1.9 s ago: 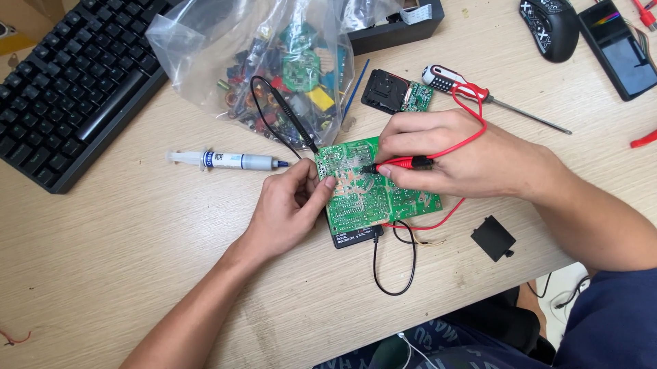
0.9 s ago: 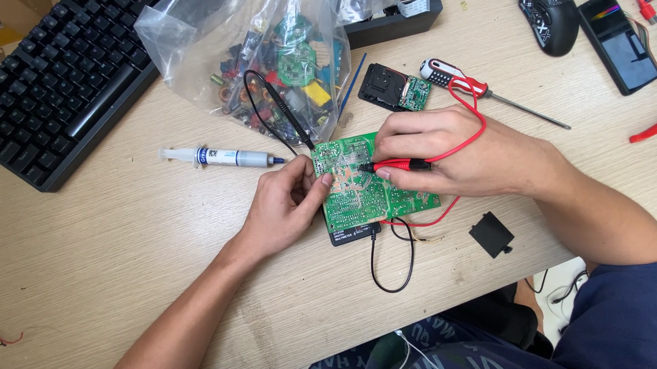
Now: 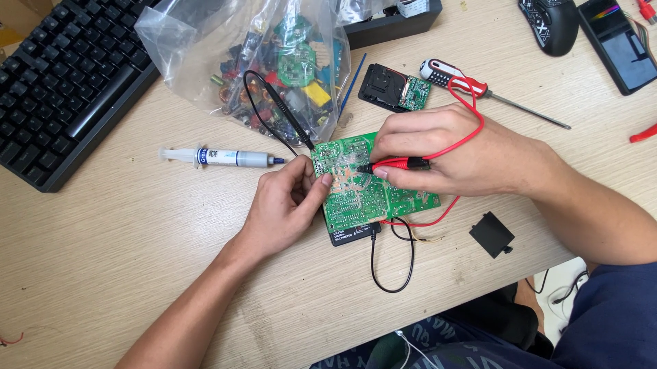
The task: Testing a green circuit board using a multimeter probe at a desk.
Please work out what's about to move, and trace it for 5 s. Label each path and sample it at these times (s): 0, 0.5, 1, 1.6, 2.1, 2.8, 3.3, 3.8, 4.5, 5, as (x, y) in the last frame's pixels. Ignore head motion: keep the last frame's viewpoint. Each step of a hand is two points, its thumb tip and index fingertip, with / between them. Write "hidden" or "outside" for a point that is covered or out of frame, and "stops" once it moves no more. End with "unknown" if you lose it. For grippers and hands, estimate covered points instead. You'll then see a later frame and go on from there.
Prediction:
red multimeter probe: (394, 164) (396, 162) (402, 160) (407, 160) (410, 160) (421, 158) (425, 155) (420, 155) (421, 153) (422, 162)
left hand: (329, 179)/(308, 194) (329, 179)/(310, 194) (328, 179)/(307, 194) (328, 177)/(306, 195) (329, 177)/(309, 194) (329, 178)/(309, 196) (327, 175)/(312, 194) (316, 169)/(308, 187) stops
right hand: (378, 176)/(374, 160) (381, 175)/(375, 162) (385, 171)/(386, 164) (390, 169)/(407, 160) (395, 172)/(407, 162) (406, 170)/(409, 162) (411, 168)/(417, 162) (406, 168)/(416, 162) (405, 166)/(410, 160) (409, 174)/(404, 166)

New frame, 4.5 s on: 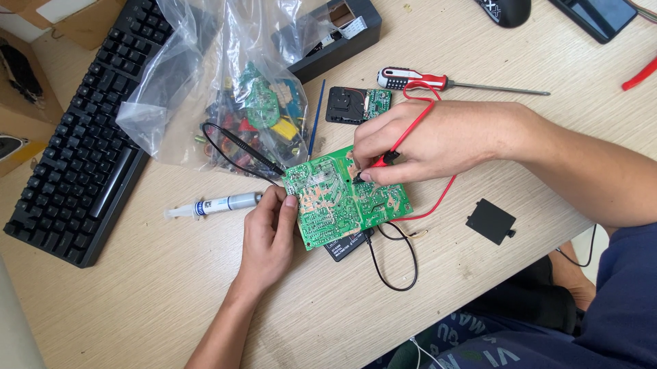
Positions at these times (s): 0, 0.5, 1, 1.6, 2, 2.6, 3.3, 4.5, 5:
red multimeter probe: (378, 165) (379, 173) (380, 184) (378, 194) (380, 185) (384, 174) (384, 186) (381, 201) (380, 201)
left hand: (292, 199)/(289, 217) (295, 196)/(291, 215) (291, 196)/(298, 211) (290, 196)/(297, 210) (290, 196)/(297, 210) (302, 204)/(303, 217) stops
right hand: (364, 181)/(371, 173) (368, 189)/(365, 180) (369, 191)/(350, 184) (365, 201)/(350, 194) (368, 191)/(351, 184) (372, 180)/(354, 172) (375, 192)/(358, 185) (370, 211)/(356, 203) (368, 210)/(354, 202)

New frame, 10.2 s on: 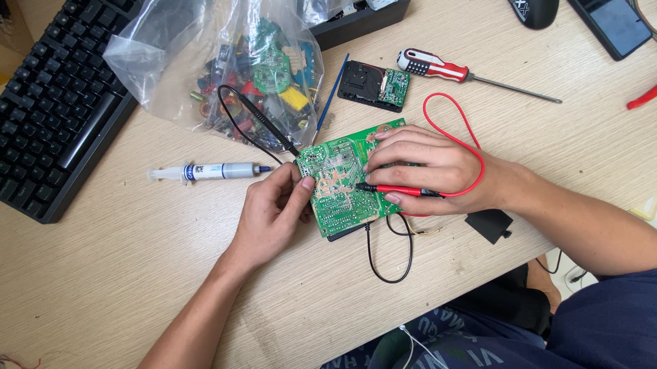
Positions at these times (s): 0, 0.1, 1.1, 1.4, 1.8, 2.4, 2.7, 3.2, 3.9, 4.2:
red multimeter probe: (397, 190) (398, 191) (401, 190) (411, 177) (420, 158) (429, 151) (433, 152) (436, 154) (439, 164) (439, 169)
right hand: (384, 195)/(367, 187) (386, 195)/(367, 188) (387, 195)/(370, 187) (397, 178)/(381, 174) (406, 163)/(391, 153) (416, 168)/(396, 143) (416, 171)/(400, 146) (417, 167)/(400, 144) (412, 177)/(405, 160) (412, 183)/(405, 168)

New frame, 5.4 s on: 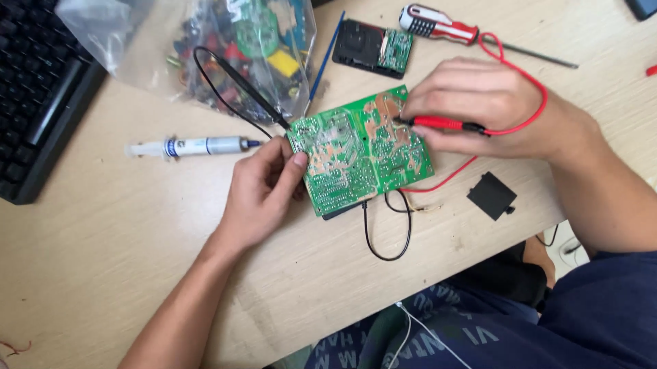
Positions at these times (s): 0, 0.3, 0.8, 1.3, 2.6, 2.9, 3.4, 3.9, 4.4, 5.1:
red multimeter probe: (438, 123) (437, 118) (443, 114) (442, 113) (435, 115) (438, 115) (449, 116) (436, 118) (435, 129) (422, 142)
black multimeter probe: (251, 92) (252, 95) (253, 94) (252, 92) (251, 85) (252, 86) (269, 90) (250, 87) stops
right hand: (412, 135)/(403, 116) (409, 120)/(404, 110) (415, 122)/(411, 109) (419, 121)/(407, 104) (415, 126)/(398, 104) (418, 126)/(401, 103) (430, 132)/(416, 112) (418, 133)/(395, 111) (419, 143)/(391, 117) (404, 154)/(386, 136)

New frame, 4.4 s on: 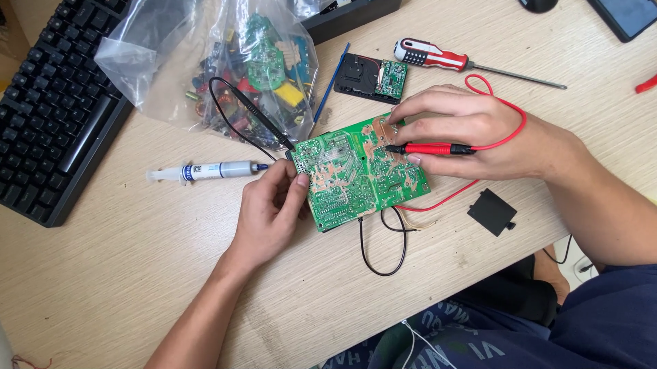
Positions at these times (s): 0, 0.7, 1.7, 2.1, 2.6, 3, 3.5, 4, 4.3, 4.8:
green circuit board: (358, 172) (360, 173) (360, 174) (355, 168) (354, 168) (352, 166) (353, 163) (353, 162) (355, 161) (359, 159)
red multimeter probe: (428, 149) (417, 161) (400, 169) (403, 164) (404, 165) (401, 163) (415, 159) (427, 150) (428, 144) (421, 147)
right hand: (414, 162)/(388, 139) (401, 173)/(384, 156) (384, 178)/(367, 161) (384, 175)/(368, 156) (386, 175)/(372, 160) (384, 172)/(369, 156) (394, 169)/(382, 157) (407, 159)/(394, 149) (406, 152)/(393, 139) (402, 156)/(389, 140)

